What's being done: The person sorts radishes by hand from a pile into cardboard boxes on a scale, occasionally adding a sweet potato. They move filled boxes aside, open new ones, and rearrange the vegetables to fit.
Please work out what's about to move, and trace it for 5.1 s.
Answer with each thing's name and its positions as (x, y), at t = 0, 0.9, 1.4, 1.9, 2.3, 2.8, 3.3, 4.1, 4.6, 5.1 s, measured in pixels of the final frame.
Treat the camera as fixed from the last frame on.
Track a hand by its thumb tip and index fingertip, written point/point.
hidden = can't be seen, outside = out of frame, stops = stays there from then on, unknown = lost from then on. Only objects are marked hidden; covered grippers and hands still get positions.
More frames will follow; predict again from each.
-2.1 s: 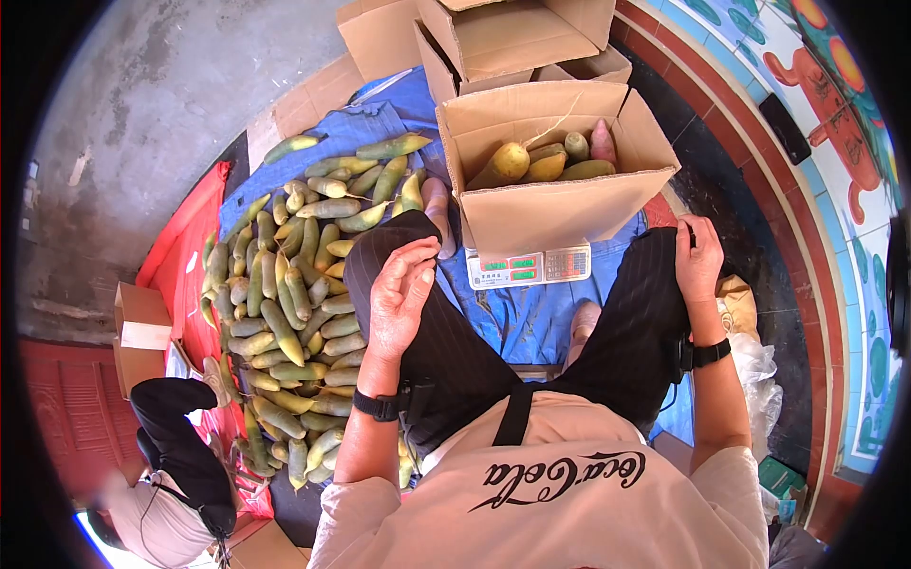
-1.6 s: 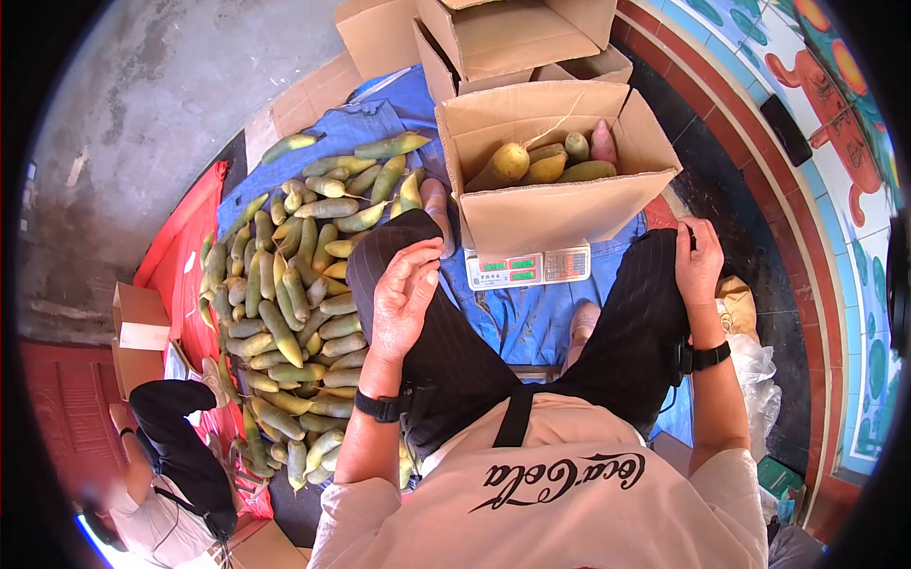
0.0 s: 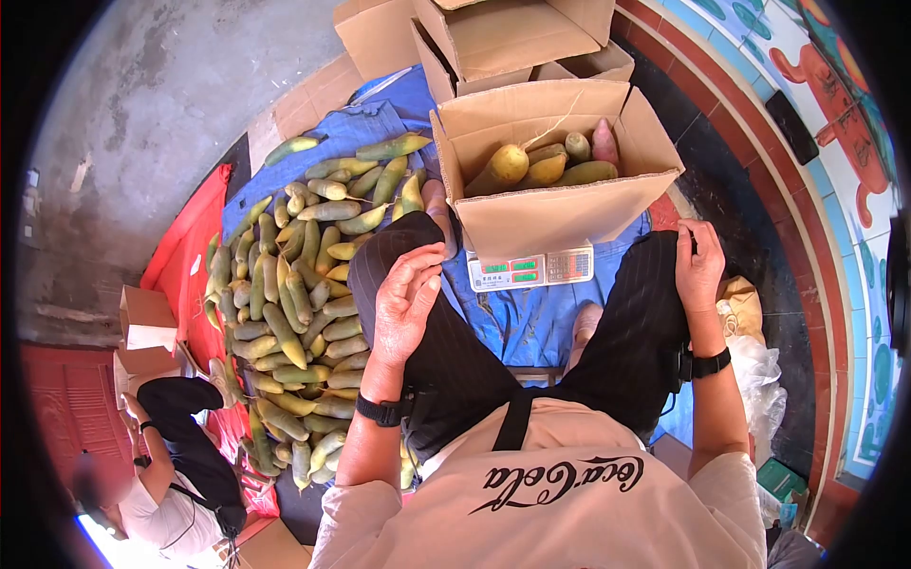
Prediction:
cardboard box of green radishes: hidden hidden hidden hidden hidden hidden hidden (756, 507) (756, 507) (699, 506)
right hand: (685, 228)/(684, 224) (694, 224)/(693, 219) (702, 230)/(700, 225) (701, 232)/(700, 226) (697, 230)/(695, 225) (694, 230)/(692, 224) (700, 223)/(697, 218) (668, 236)/(672, 229) (628, 291)/(639, 258) (687, 433)/(690, 432)

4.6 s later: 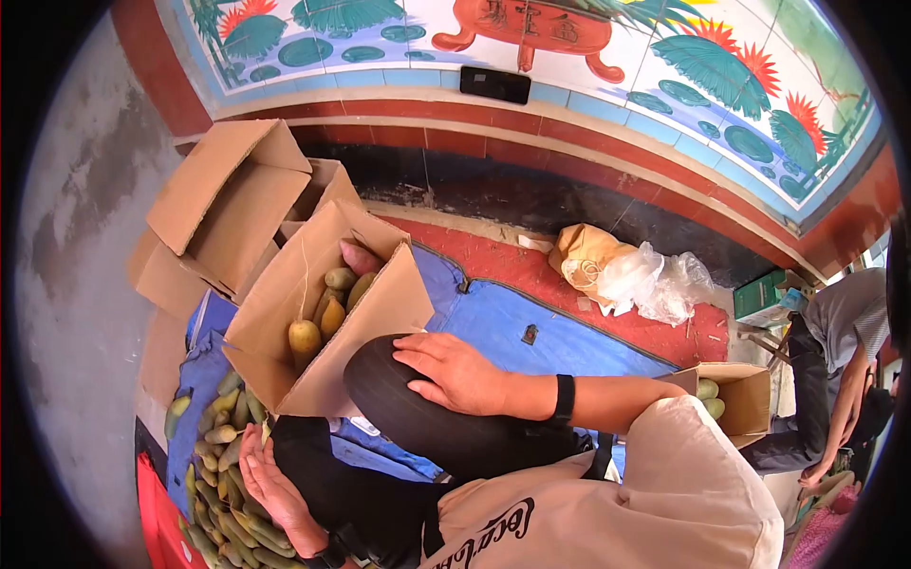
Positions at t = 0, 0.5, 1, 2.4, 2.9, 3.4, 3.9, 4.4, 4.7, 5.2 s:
cardboard box of green radishes: (719, 403) (699, 406) (699, 406) (699, 414) (708, 431) hidden hidden hidden hidden hidden
left hand: (248, 457)/(251, 435) (249, 463)/(256, 441) (254, 456)/(261, 437) (257, 441)/(267, 424) (258, 436)/(269, 420) (259, 449)/(265, 434) (260, 455)/(263, 437) (260, 451)/(264, 435) (233, 414)/(238, 405) (262, 380)/(266, 394)
right hand: (416, 385)/(402, 356) (630, 377)/(633, 373) (643, 397)/(645, 395) (642, 426)/(643, 426) (640, 466)/(642, 463) (555, 372)/(555, 372) (384, 322)/(380, 319) (385, 332)/(377, 328) (380, 225)/(384, 214) (379, 229)/(389, 229)

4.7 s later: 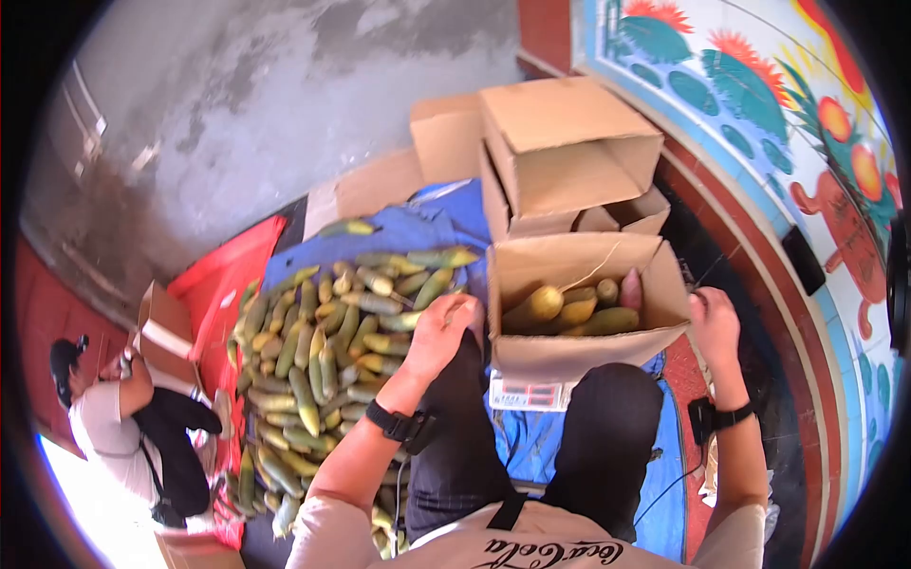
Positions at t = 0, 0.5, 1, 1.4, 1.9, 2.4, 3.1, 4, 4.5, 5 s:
cardboard box of radishes and a sweet potato: (584, 303) (585, 301) (668, 339) (718, 476) (695, 548) (750, 540) (705, 551) (694, 562) (693, 516) (693, 516)
left hand: (468, 306)/(472, 302) (485, 296)/(471, 306) (574, 276)/(569, 284) (694, 428)/(682, 420) (747, 460)/(736, 458) (529, 283)/(516, 284) (496, 422)/(500, 384) (500, 410)/(499, 371) (478, 373)/(464, 353) (453, 360)/(437, 348)
right hand: (694, 299)/(701, 294) (674, 293)/(677, 297) (729, 373)/(728, 379) (725, 535)/(725, 537) outside (796, 462)/(793, 448) (707, 438)/(705, 438) (678, 492)/(680, 496) (710, 282)/(711, 275) (582, 141)/(575, 129)

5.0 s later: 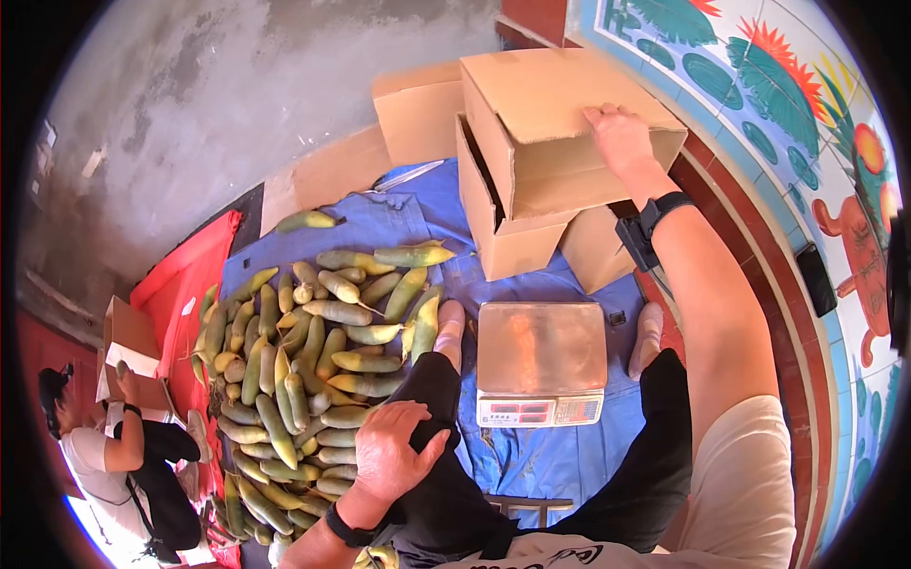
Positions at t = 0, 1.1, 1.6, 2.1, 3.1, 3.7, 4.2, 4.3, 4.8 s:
open brown cardboard box: (569, 131) (610, 332) (595, 325) (585, 326) (579, 320) (577, 315) stops
right hand: (600, 132)/(590, 116) (676, 257)/(671, 240) (602, 269)/(600, 259) (573, 271)/(574, 266) (625, 366)/(622, 341) (629, 397)/(636, 390) (637, 397)/(632, 372) (644, 397)/(639, 370) (692, 416)/(694, 401)

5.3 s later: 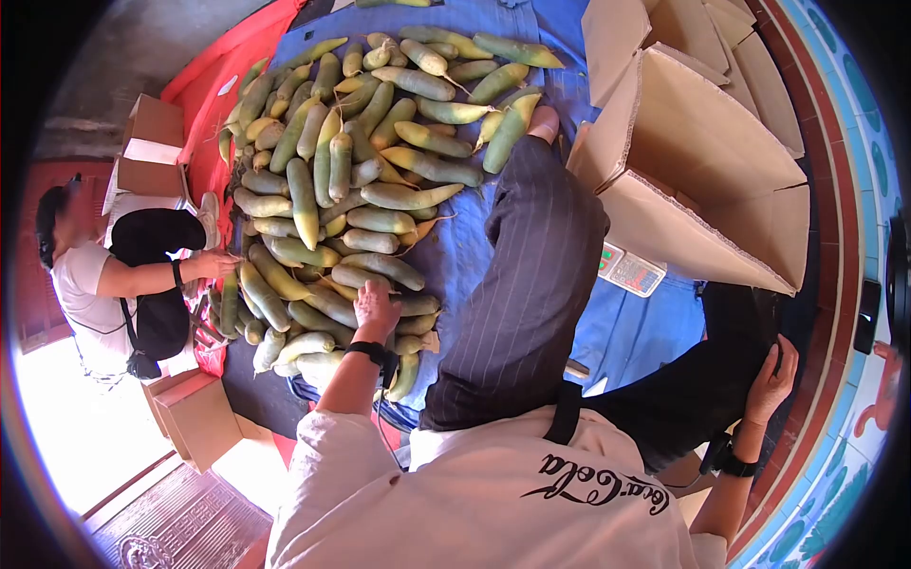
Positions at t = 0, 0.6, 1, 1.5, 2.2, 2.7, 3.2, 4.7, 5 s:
thick green radish with yellow tip: (333, 306) (333, 306) (327, 301) (313, 285) (309, 201) (778, 280) (781, 195) (677, 188) (677, 188)
left hand: (400, 305)/(387, 289) (381, 332)/(369, 317) (360, 320)/(362, 306) (328, 298)/(317, 282) (221, 262)/(215, 245) (690, 177)/(668, 150) (715, 164)/(690, 106) (676, 209)/(668, 150) (573, 38)/(556, 26)
right hand: (778, 348)/(782, 337) (776, 345)/(777, 336) (776, 346)/(776, 341) (780, 348)/(779, 342) (782, 354)/(782, 349) (806, 361)/(849, 314) (807, 249)/(811, 239) (789, 224)/(789, 216) (787, 340)/(788, 334)

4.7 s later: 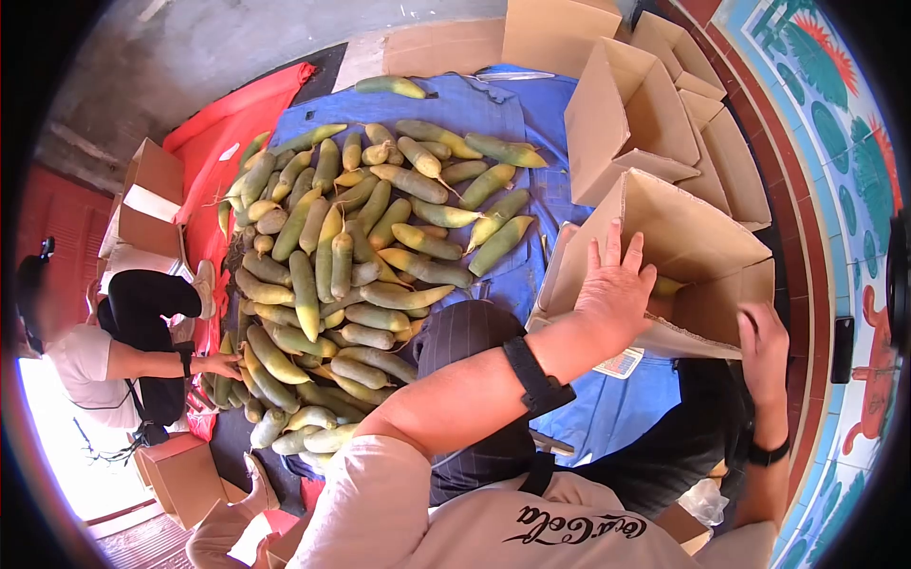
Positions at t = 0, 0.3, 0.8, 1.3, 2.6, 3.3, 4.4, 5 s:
curved green radish with yellow tip: (427, 242) (427, 242) (427, 242) (430, 219) (697, 296) (607, 311) stops
long green radish with yellow tip: (426, 267) (426, 267) (426, 267) (426, 267) hidden hidden (473, 284) (542, 183)
left hand: (644, 320)/(639, 269) (565, 195)/(549, 173) (481, 229)/(473, 208) (461, 221)/(454, 221) (740, 287)/(719, 295) (691, 209)/(675, 215) (503, 279)/(480, 268) (509, 231)/(504, 218)
right hand: (745, 318)/(745, 310) (751, 405)/(752, 399) (743, 406)/(745, 400) (741, 398)/(742, 392) (743, 419)/(746, 416) (740, 414)/(742, 410) (741, 395)/(742, 391) (740, 412)/(744, 410)

